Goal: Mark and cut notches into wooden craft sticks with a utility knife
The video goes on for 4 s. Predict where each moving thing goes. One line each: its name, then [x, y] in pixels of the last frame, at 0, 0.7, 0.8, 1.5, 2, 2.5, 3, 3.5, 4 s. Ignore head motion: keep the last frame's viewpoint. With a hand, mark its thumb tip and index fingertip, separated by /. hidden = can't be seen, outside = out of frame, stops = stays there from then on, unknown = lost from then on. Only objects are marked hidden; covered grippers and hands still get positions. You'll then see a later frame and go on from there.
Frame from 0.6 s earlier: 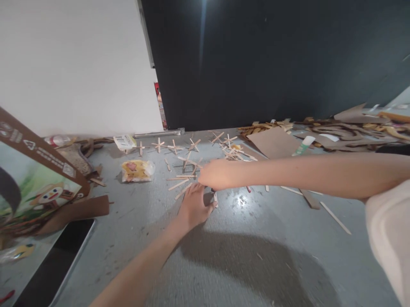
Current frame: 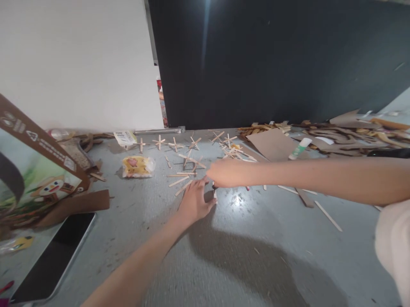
yellow and black utility knife: [213, 186] [215, 183] [215, 183] [215, 186] [214, 187] [228, 183] [248, 191] [253, 197] [248, 201]
short wooden craft stick: [215, 195] [215, 193] [215, 193] [215, 192] [215, 193] [219, 188] [223, 190] [226, 183] [229, 183]
left hand: [213, 199]/[211, 182] [213, 199]/[211, 178] [213, 199]/[211, 177] [213, 198]/[210, 180] [212, 198]/[209, 180] [200, 183]/[207, 180] [217, 196]/[217, 196] [230, 191]/[224, 187] [235, 190]/[226, 185]
right hand: [218, 183]/[216, 182] [220, 183]/[221, 180] [221, 183]/[222, 180] [219, 183]/[222, 182] [218, 182]/[218, 184] [234, 187]/[232, 187] [246, 189]/[238, 189] [249, 198]/[237, 192] [244, 201]/[234, 197]

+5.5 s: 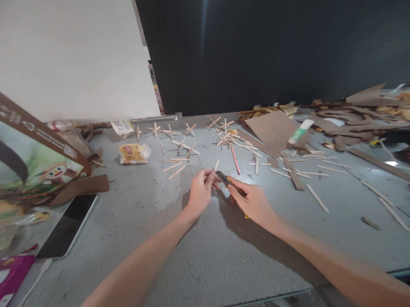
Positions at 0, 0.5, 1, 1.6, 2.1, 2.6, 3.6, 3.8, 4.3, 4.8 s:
right hand: [228, 187]/[222, 179] [225, 187]/[219, 189] [225, 186]/[221, 191] [225, 185]/[219, 184] [225, 184]/[222, 188] [225, 183]/[222, 186] [227, 182]/[222, 182] [227, 183]/[221, 184] stops

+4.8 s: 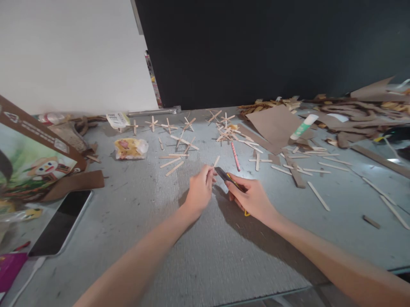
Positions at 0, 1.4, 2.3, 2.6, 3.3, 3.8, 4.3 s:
short wooden craft stick: [215, 164] [215, 163] [221, 177] [220, 178] [207, 163] [209, 163] [211, 163]
left hand: [214, 171]/[218, 176] [216, 166]/[213, 174] [223, 178]/[224, 186] [223, 177]/[223, 184] [211, 165]/[206, 170] [214, 162]/[212, 171] [216, 167]/[218, 169]
right hand: [225, 183]/[220, 184] [226, 178]/[220, 180] [226, 181]/[228, 188] [224, 182]/[230, 190] [225, 179]/[228, 186] [229, 179]/[225, 177] [228, 184]/[227, 189]

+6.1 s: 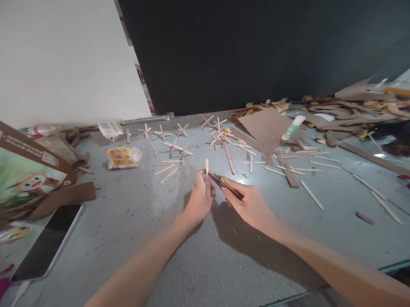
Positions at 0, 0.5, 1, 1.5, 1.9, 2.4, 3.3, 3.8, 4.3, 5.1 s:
yellow and black utility knife: [229, 188] [225, 190] [225, 190] [227, 192] [229, 193] [231, 194] [231, 196] [240, 182] [235, 177] [235, 182]
short wooden craft stick: [207, 168] [204, 168] [205, 167] [206, 167] [206, 167] [205, 167] [205, 168] [206, 170] [223, 180] [223, 178]
left hand: [212, 176]/[211, 176] [210, 174]/[208, 181] [207, 171]/[206, 182] [209, 170]/[206, 182] [208, 170]/[206, 181] [208, 170]/[206, 181] [207, 176]/[207, 184] [208, 176]/[210, 182] [220, 191]/[222, 188] [221, 185]/[222, 189]
right hand: [223, 190]/[214, 180] [219, 191]/[212, 187] [218, 190]/[214, 192] [218, 188]/[215, 192] [219, 188]/[218, 191] [220, 186]/[219, 189] [222, 187]/[223, 191] [232, 176]/[226, 176] [222, 184]/[227, 185] [220, 185]/[233, 191]

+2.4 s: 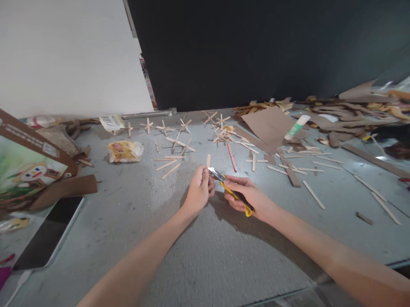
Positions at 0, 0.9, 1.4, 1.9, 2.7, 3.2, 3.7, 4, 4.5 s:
yellow and black utility knife: [233, 190] [233, 192] [243, 178] [238, 174] [238, 178] [246, 169] [236, 177] stops
short wooden craft stick: [208, 163] [208, 163] [209, 166] [225, 176] [225, 174] [214, 166] [221, 177] stops
left hand: [211, 165]/[208, 177] [209, 172]/[209, 180] [210, 172]/[212, 178] [222, 187]/[223, 184] [223, 182]/[224, 185] [219, 173]/[219, 177] [222, 182]/[226, 184] [222, 184]/[226, 187] [223, 184]/[224, 188]
right hand: [223, 182]/[221, 185] [225, 183]/[226, 187] [236, 172]/[229, 172] [225, 180]/[229, 181] [223, 181]/[236, 188] [231, 172]/[232, 175] [225, 181]/[221, 180] [226, 180]/[224, 179] [226, 181]/[225, 179]

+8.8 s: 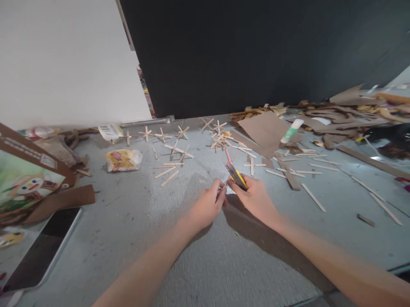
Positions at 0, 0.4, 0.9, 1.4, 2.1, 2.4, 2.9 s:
short wooden craft stick: [223, 186] [224, 186] [222, 186] [223, 185] [224, 184] [218, 175] [223, 181]
left hand: [226, 191]/[225, 195] [226, 190]/[226, 193] [225, 187]/[225, 193] [224, 188]/[227, 192] [225, 191]/[227, 191] [223, 183]/[220, 186] [226, 186]/[224, 189]
right hand: [228, 181]/[236, 189] [229, 181]/[234, 186] [230, 183]/[230, 184] [230, 184]/[229, 181] [228, 183]/[227, 186] [225, 185]/[227, 193] [227, 182]/[231, 184]

